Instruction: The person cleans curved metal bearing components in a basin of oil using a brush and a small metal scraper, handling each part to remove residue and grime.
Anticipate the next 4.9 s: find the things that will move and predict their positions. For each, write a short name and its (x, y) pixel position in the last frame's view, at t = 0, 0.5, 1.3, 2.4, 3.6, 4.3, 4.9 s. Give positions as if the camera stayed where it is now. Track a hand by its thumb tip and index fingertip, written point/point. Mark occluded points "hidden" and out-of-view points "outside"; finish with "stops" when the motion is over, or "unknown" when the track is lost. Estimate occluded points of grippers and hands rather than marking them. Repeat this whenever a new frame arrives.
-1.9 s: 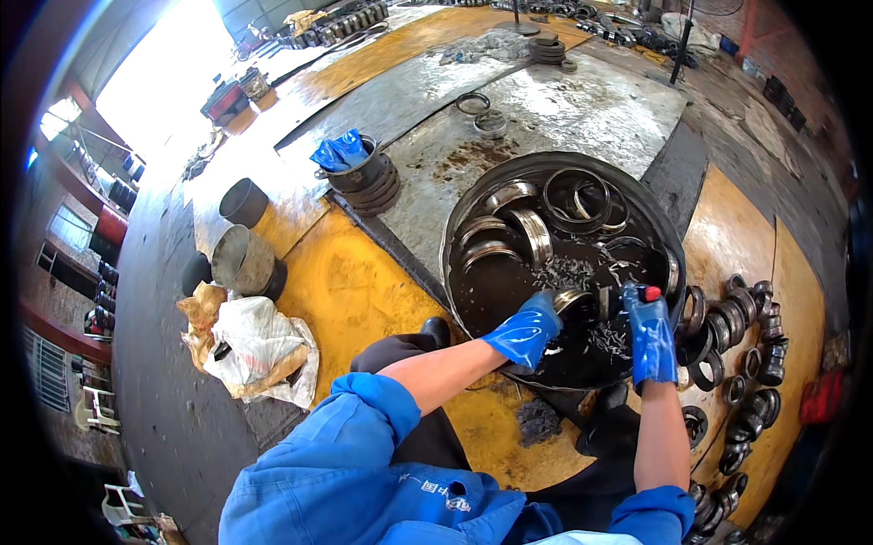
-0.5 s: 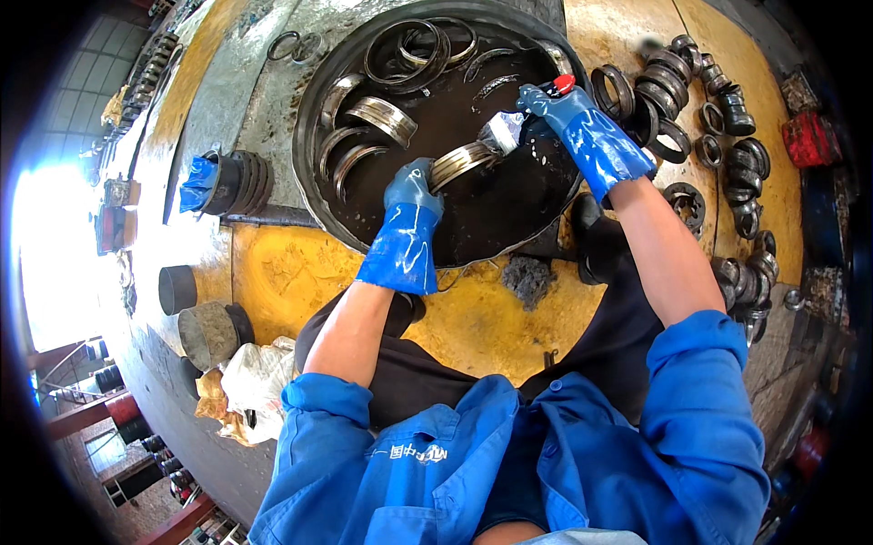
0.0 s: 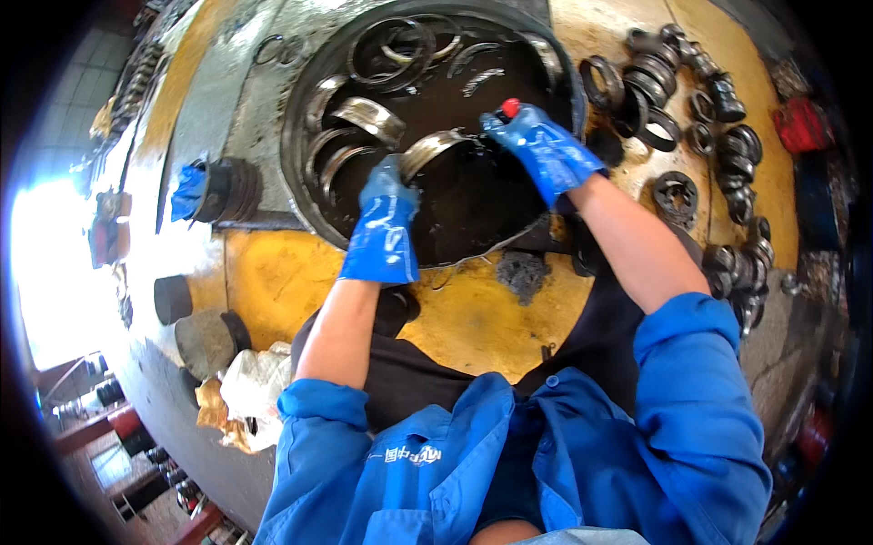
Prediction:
paint brush with red-tipped handle: (491, 125) (464, 132) (454, 118) (460, 136) (481, 140) (474, 100) (465, 187)
large grooved steel bearing ring: (435, 155) (418, 165) (413, 165) (413, 174) (407, 157) (395, 152) (417, 150)
left hand: (411, 185)/(397, 160) (412, 176)/(395, 151) (419, 184)/(400, 149) (392, 197)/(381, 171) (394, 159)/(385, 141) (373, 182)/(378, 172) (421, 186)/(440, 173)
right hand: (481, 118)/(498, 121) (450, 127)/(465, 131) (448, 81)/(455, 101) (449, 131)/(465, 134) (470, 131)/(481, 134) (487, 81)/(484, 77) (472, 197)/(467, 182)

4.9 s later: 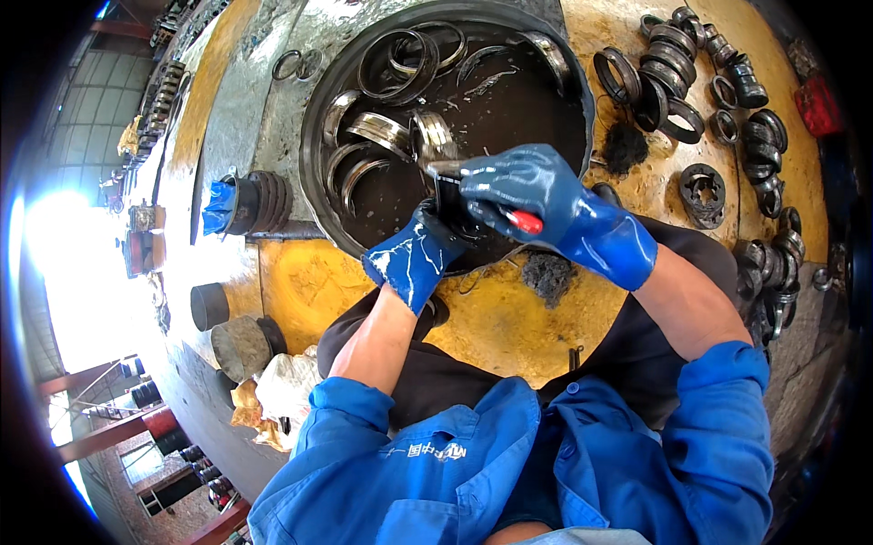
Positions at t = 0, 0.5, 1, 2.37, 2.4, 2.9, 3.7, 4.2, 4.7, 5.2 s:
paint brush with red-tipped handle: (471, 199) (478, 228) (478, 194) (491, 81) (498, 79) (475, 138) (472, 134) (472, 153) (482, 108) (467, 96)
large grooved steel bearing ring: (435, 157) (428, 165) (430, 166) (434, 174) (437, 173) (414, 160) (439, 165) (457, 145) (444, 133) (457, 126)
left hand: (441, 192)/(459, 179) (443, 192)/(469, 189) (444, 198)/(469, 197) (448, 201)/(470, 204) (448, 200)/(470, 203) (448, 188)/(468, 190) (461, 193)/(476, 196) (461, 185)/(481, 189) (441, 167)/(452, 169) (443, 159)/(444, 155)
right hand: (479, 209)/(471, 195) (494, 252)/(485, 241) (481, 202)/(473, 191) (524, 55)/(511, 63) (527, 54)/(515, 63) (471, 129)/(471, 124) (491, 163)/(463, 144) (487, 142)/(483, 136) (502, 82)/(491, 92) (505, 75)/(492, 90)

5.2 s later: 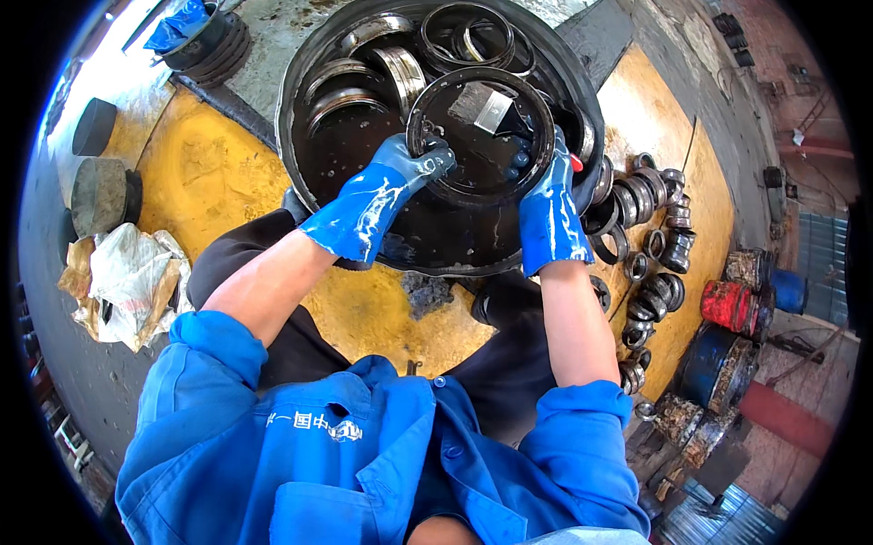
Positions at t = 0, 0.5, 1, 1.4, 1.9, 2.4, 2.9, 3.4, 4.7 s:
paint brush with red-tipped handle: (507, 121) (494, 138) (508, 154) (493, 151) (463, 162) (462, 168) (529, 136) (543, 138) (535, 144)
large grooved steel bearing ring: (480, 136) (461, 166) hidden hidden hidden (448, 122) (429, 121) (434, 118) (425, 47)
left hand: (448, 154)/(448, 149) (442, 122)/(448, 127) unknown
right hand: (552, 135)/(530, 134) (533, 128)/(515, 136) (545, 153)/(536, 151) (503, 143)/(496, 140) (473, 150)/(469, 148) (460, 184)/(461, 169) (526, 156)/(533, 139) (552, 156)/(560, 142) (533, 147)/(540, 133)

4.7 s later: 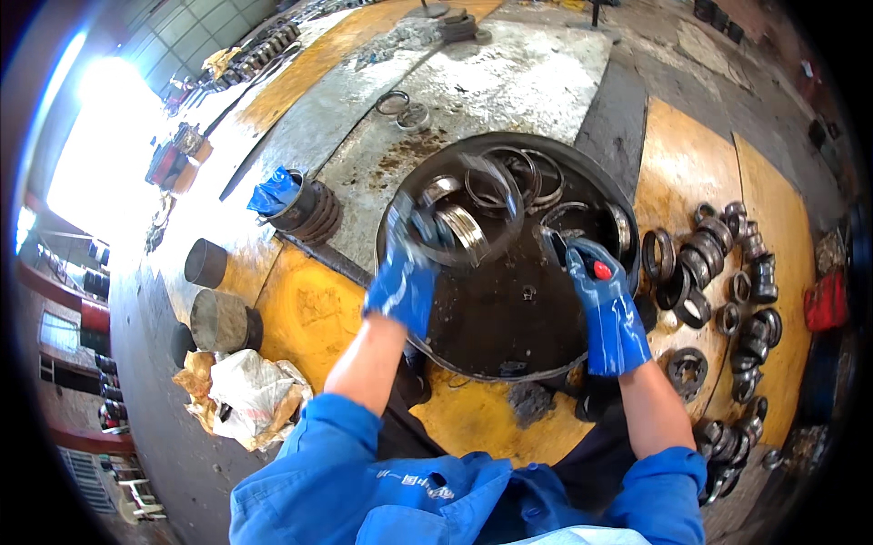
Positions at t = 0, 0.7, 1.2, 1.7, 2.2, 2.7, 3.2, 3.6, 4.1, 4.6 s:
paint brush with red-tipped handle: (570, 253) (553, 288) (567, 279) (581, 270) (583, 268) (587, 266) (582, 265) (589, 266) stops
large grooved steel bearing ring: (461, 208) (388, 179) stops
left hand: (410, 197)/(425, 200) (514, 228)/(498, 192) (526, 296)/(528, 268) (496, 325)/(495, 319) (487, 344)/(487, 339) (477, 333)/(474, 318) (476, 306)/(474, 298) (487, 285)/(483, 281) (491, 310)/(485, 294) (508, 304)/(503, 295)
right hand: (569, 256)/(572, 243) (545, 287)/(548, 282) (564, 281)/(568, 278) (578, 274)/(584, 269) (582, 272)/(585, 267) (580, 272)/(586, 265) (579, 274)/(583, 265) (588, 276)/(591, 268) stops

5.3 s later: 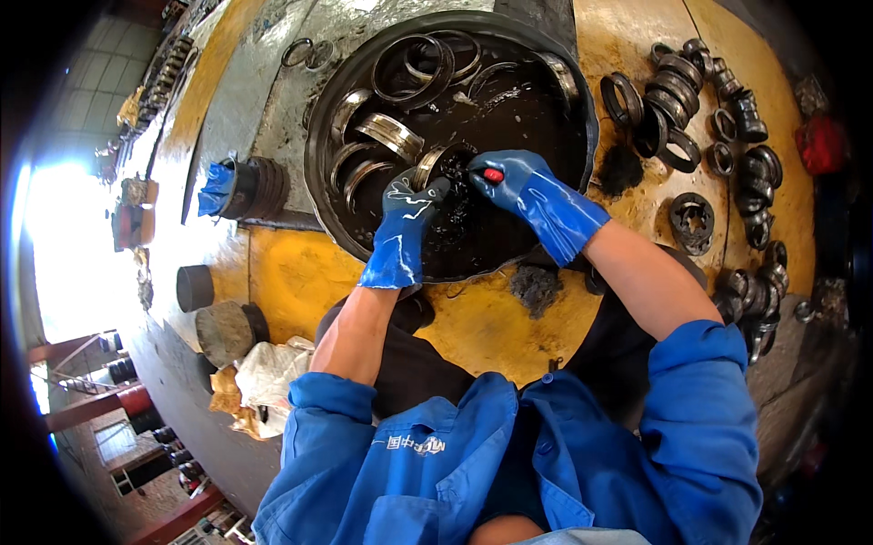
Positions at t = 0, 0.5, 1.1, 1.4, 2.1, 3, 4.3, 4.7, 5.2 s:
paint brush with red-tipped handle: (472, 173) (485, 174) (487, 189) (481, 178) (485, 184) (493, 178) (495, 113) (506, 124) (484, 152)
smaller grooved steel bearing ring: (439, 169) (445, 167) (460, 157) (453, 163) (470, 157) (447, 161) (456, 172) (478, 181) (488, 186)
left hand: (449, 179)/(446, 173) (459, 172)/(455, 171) (465, 172)/(454, 161) (461, 185)/(433, 156) (472, 169)/(455, 155) (450, 180)/(442, 157) (465, 201)/(447, 166) (490, 207)/(471, 172) (494, 212)/(481, 178)
right hand: (475, 179)/(474, 170) (478, 183)/(484, 189) (491, 203)/(475, 188) (484, 183)/(476, 169) (473, 200)/(469, 199) (484, 183)/(485, 176) (504, 108)/(507, 107) (508, 94)/(516, 106) (464, 113)/(486, 129)

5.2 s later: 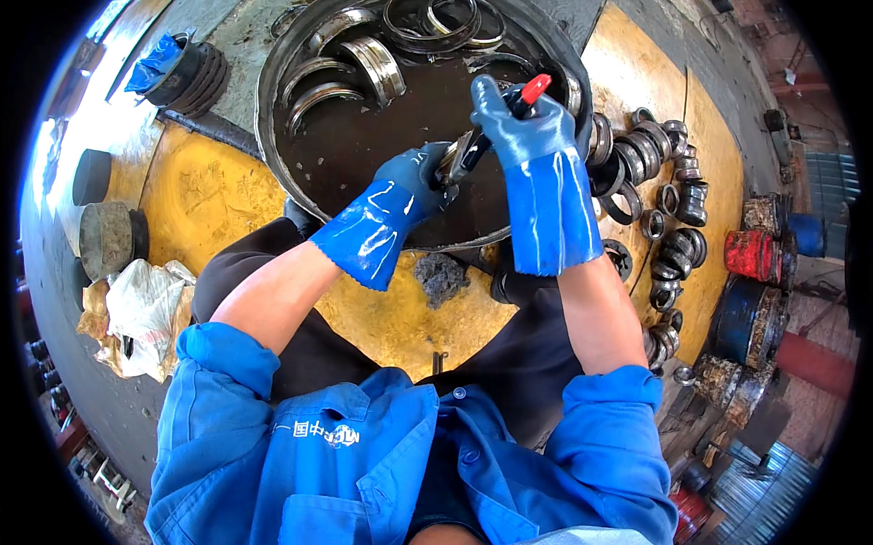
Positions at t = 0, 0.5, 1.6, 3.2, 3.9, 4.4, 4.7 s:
paint brush with red-tipped handle: (494, 125) (526, 133) (525, 124) (466, 103) (504, 106) (466, 114) (446, 158)
smaller grooved steel bearing ring: (456, 161) hidden (467, 158) (414, 118) (429, 145) (440, 159) (412, 127)
right hand: (501, 78)/(504, 105) (545, 92)/(542, 117) (540, 91)/(541, 109) (459, 96)/(461, 89) (519, 96)/(521, 98) (455, 111)/(459, 95) (435, 162)/(440, 149)

